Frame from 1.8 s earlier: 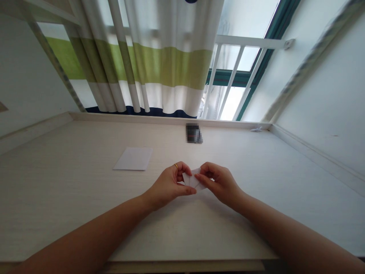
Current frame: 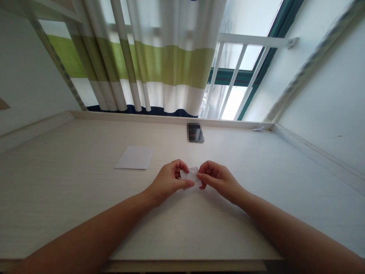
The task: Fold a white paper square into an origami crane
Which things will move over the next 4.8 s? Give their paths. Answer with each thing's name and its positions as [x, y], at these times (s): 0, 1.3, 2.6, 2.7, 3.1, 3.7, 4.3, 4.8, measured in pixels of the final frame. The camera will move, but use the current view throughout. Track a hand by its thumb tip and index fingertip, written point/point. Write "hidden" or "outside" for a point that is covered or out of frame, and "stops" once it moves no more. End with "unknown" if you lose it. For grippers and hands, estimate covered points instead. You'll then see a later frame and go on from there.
right hand: [196, 174]/[202, 174] [199, 170]/[202, 168] [199, 171]/[200, 168] [198, 172]/[200, 168] [200, 170]/[200, 166] [195, 176]/[196, 171] [198, 175]/[199, 168] [202, 164]/[200, 168]

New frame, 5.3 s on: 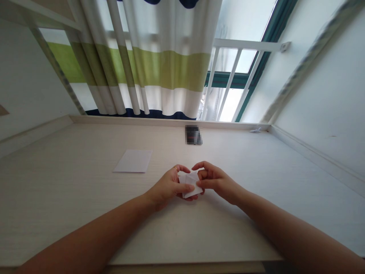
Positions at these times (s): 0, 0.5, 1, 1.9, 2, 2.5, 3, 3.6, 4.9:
folded white origami paper: [191, 184] [193, 187] [195, 189] [193, 192] [193, 192] [193, 196] stops
left hand: [198, 186]/[189, 171] [201, 188]/[193, 178] [198, 181]/[195, 183] [187, 184]/[189, 188] [187, 183]/[189, 189] [186, 188]/[187, 193] [185, 191]/[188, 190] [185, 194]/[187, 193] [186, 192]/[183, 194]
right hand: [198, 183]/[194, 171] [191, 183]/[194, 177] [194, 179]/[197, 180] [198, 184]/[195, 187] [199, 184]/[195, 188] [199, 191]/[198, 197] [199, 194]/[201, 200] [206, 190]/[200, 198] [199, 193]/[191, 190]

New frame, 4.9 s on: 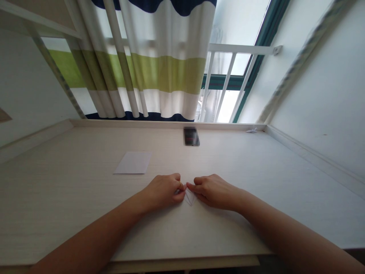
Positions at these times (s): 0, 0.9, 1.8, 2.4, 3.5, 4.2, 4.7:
folded white origami paper: [190, 196] [191, 195] [192, 187] [190, 188] [187, 187] [187, 201] [192, 200]
left hand: [184, 191]/[182, 194] [186, 192]/[187, 188] [192, 181]/[186, 183] [191, 174]/[190, 182] [180, 185]/[191, 176] [194, 191]/[194, 195] [193, 203]/[200, 193]
right hand: [197, 192]/[189, 190] [202, 189]/[195, 189] [193, 175]/[195, 179] [193, 190]/[191, 182] [196, 188]/[192, 187] [195, 201]/[196, 207] [197, 200]/[199, 204]

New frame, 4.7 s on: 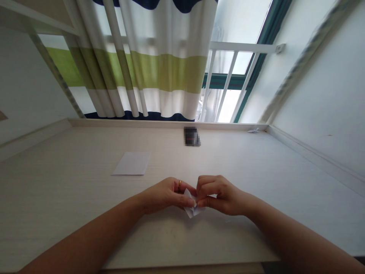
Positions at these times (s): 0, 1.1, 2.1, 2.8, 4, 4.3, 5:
folded white origami paper: [193, 204] [194, 196] [196, 194] [196, 189] [194, 194] [194, 197] [193, 202]
left hand: [194, 207]/[201, 196] [197, 193]/[202, 188] [198, 198]/[207, 182] [189, 175]/[200, 182] [196, 191]/[201, 184] [196, 193]/[195, 189] [195, 200]/[198, 194]
right hand: [199, 204]/[200, 208] [196, 190]/[195, 193] [196, 185]/[192, 185] [196, 182]/[193, 185] [196, 182]/[203, 188] [195, 181]/[197, 189] [198, 182]/[193, 185]

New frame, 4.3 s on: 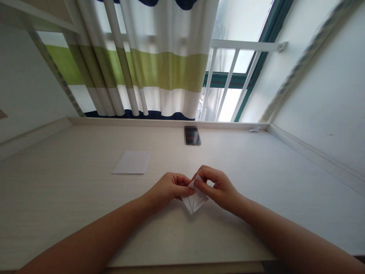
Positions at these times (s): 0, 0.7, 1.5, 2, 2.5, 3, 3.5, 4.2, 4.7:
right hand: [195, 180]/[198, 188] [198, 181]/[194, 184] [197, 175]/[195, 179] [194, 177]/[192, 184] [196, 176]/[192, 183] [203, 165]/[199, 173] [199, 173]/[195, 179] [193, 182]/[193, 185] [194, 179]/[195, 186]

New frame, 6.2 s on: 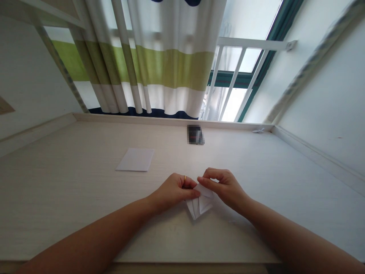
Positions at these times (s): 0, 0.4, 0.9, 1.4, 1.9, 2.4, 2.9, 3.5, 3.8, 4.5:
folded white origami paper: [200, 200] [194, 183] [191, 184] [189, 184] [189, 184] [190, 184] [194, 185] [194, 189] [195, 189] [194, 193]
left hand: [203, 194]/[203, 196] [197, 179]/[195, 176] [197, 179]/[193, 174] [198, 180]/[195, 177] [197, 179]/[195, 178] [194, 171]/[196, 177] [197, 179]/[203, 175] [198, 178]/[197, 175] [200, 184]/[198, 176] [200, 188]/[199, 186]
right hand: [198, 178]/[204, 188] [205, 165]/[201, 178] [200, 181]/[198, 175] [198, 182]/[199, 179] [198, 183]/[200, 178] [195, 183]/[201, 180] [197, 182]/[203, 179] [196, 185]/[203, 180] [198, 185]/[203, 181] [198, 179]/[200, 181]

